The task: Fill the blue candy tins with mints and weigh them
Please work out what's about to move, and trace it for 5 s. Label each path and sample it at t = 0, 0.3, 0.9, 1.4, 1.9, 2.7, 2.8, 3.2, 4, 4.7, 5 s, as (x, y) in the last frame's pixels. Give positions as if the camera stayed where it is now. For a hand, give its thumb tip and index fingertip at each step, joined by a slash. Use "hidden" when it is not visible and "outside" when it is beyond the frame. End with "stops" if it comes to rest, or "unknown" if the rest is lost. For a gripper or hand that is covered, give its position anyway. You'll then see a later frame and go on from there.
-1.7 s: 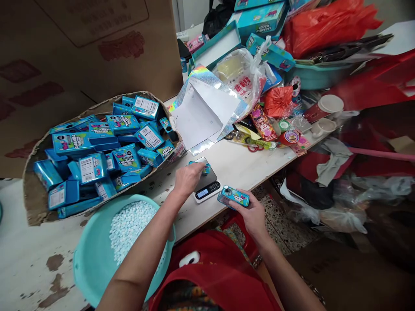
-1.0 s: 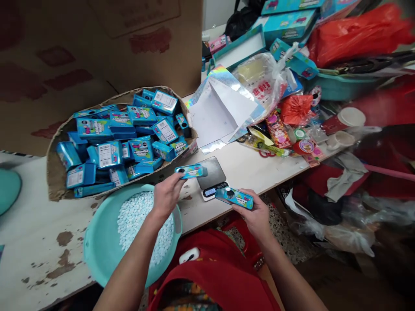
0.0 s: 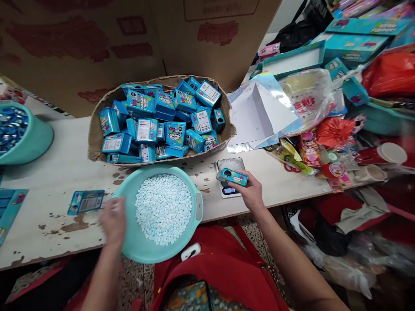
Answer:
blue candy tin: (233, 177) (211, 192) (176, 208) (182, 203) (238, 170) stops
blue candy tin: (147, 130) (147, 130) (147, 130) (147, 130) (147, 131) (214, 216) (222, 220) (244, 219) (251, 212) (257, 217) (260, 221)
left hand: (143, 197)/(143, 198) (192, 203)/(190, 205) (142, 193)/(148, 202) (141, 185)/(149, 196) (157, 147)/(152, 130) (198, 213)/(197, 203) (182, 203)/(179, 197) (184, 212)/(184, 209) (183, 200)/(181, 206) (236, 165)/(237, 167) (238, 163)/(244, 163)
right hand: (230, 184)/(235, 173) (207, 200)/(210, 187) (171, 216)/(168, 203) (181, 213)/(181, 196) (236, 173)/(242, 164) (225, 220)/(225, 201) (228, 228)/(229, 209) (248, 222)/(249, 207) (259, 213)/(259, 203) (267, 219)/(267, 209) (271, 223)/(270, 213)

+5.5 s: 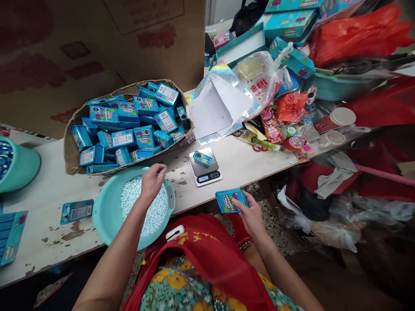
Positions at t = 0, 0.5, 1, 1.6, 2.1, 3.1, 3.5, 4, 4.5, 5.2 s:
blue candy tin: (231, 200) (215, 207) (213, 219) (221, 207) (222, 206) (225, 207) (220, 202) (217, 203) (226, 203) (226, 204)
left hand: (165, 169)/(167, 169) (162, 205)/(164, 204) (152, 203)/(153, 203) (166, 178)/(166, 177) (187, 161)/(186, 160) (188, 157)/(190, 154) (159, 200)/(161, 198) (160, 182)/(159, 188) (196, 152)/(202, 151) (189, 151)/(191, 151)
right hand: (234, 199)/(237, 191) (217, 206)/(223, 197) (215, 219)/(222, 209) (224, 206)/(229, 199) (224, 205)/(229, 199) (228, 205)/(233, 200) (223, 200)/(227, 195) (221, 200)/(225, 196) (229, 202)/(232, 198) (229, 201)/(233, 197)

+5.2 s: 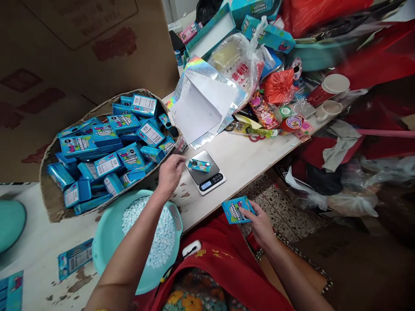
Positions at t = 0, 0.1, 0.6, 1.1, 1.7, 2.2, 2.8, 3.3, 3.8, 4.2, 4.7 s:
blue candy tin: (199, 166) (199, 166) (199, 166) (199, 166) (199, 166) (205, 163) (200, 165) (107, 217) (80, 236) stops
blue candy tin: (238, 211) (240, 211) (236, 210) (233, 209) (233, 209) (233, 208) (233, 207) (220, 210) (219, 206) (216, 206) (193, 218)
left hand: (182, 165)/(185, 163) (167, 176)/(169, 175) (177, 176)/(173, 172) (181, 175)/(176, 173) (187, 162)/(188, 162) (210, 166)/(209, 163) (196, 167)/(196, 162) (94, 229)/(88, 236) (84, 239)/(77, 241) (171, 249)/(173, 230) (158, 215)/(157, 214)
right hand: (241, 208)/(243, 201) (243, 207)/(245, 201) (239, 206)/(241, 201) (237, 206)/(238, 200) (237, 206)/(239, 200) (237, 205)/(238, 200) (237, 204)/(240, 198) (216, 209)/(222, 196) (214, 204)/(223, 194) (214, 205)/(220, 195) unknown

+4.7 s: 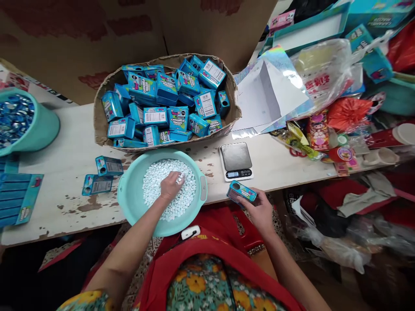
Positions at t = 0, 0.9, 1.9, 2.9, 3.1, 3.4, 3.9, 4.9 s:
blue candy tin: (223, 192) (175, 192) (173, 193) (184, 179) (187, 174) (183, 182) (169, 193) (175, 188)
left hand: (185, 178)/(183, 177) (147, 170)/(152, 178) (144, 172)/(152, 174) unknown

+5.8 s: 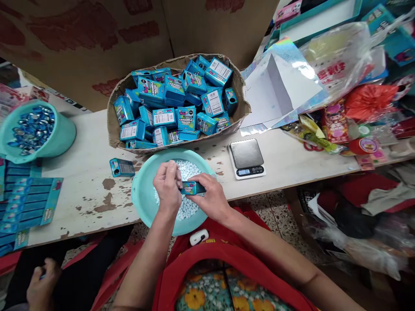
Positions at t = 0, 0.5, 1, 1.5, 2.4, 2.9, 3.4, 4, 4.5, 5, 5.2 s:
blue candy tin: (190, 187) (194, 184) (207, 173) (255, 147) stops
blue candy tin: (186, 119) (186, 119) (186, 119) (189, 116) (201, 175) (200, 178) (199, 198) (186, 192) (187, 190) stops
left hand: (173, 161)/(177, 169) (171, 160)/(175, 168) (173, 144)/(175, 147) (189, 117)/(189, 111) (193, 196)/(181, 189) (188, 188)/(190, 189) unknown
right hand: (187, 194)/(188, 183) (191, 190)/(195, 177) (212, 177)/(216, 164) (256, 148)/(263, 143) (203, 178)/(202, 166) (215, 158)/(194, 164) (202, 182)/(197, 181) (182, 195)/(181, 186) (181, 197)/(182, 186) stops

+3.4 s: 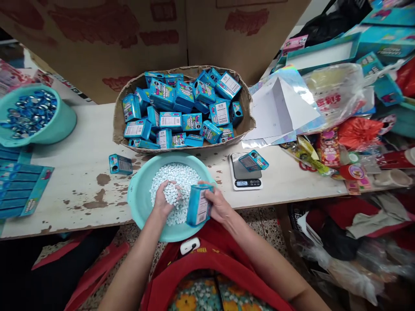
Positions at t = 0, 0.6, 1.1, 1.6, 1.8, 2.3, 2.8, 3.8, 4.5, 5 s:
blue candy tin: (199, 205) (186, 197) (187, 195) (188, 195) (190, 196) (193, 184) (190, 188) (184, 197) stops
right hand: (206, 189)/(198, 187) (181, 200)/(182, 190) (181, 202)/(183, 190) (183, 204)/(186, 191) (183, 203)/(186, 190) (190, 189)/(197, 177) (186, 192)/(190, 182) (180, 201)/(182, 191) stops

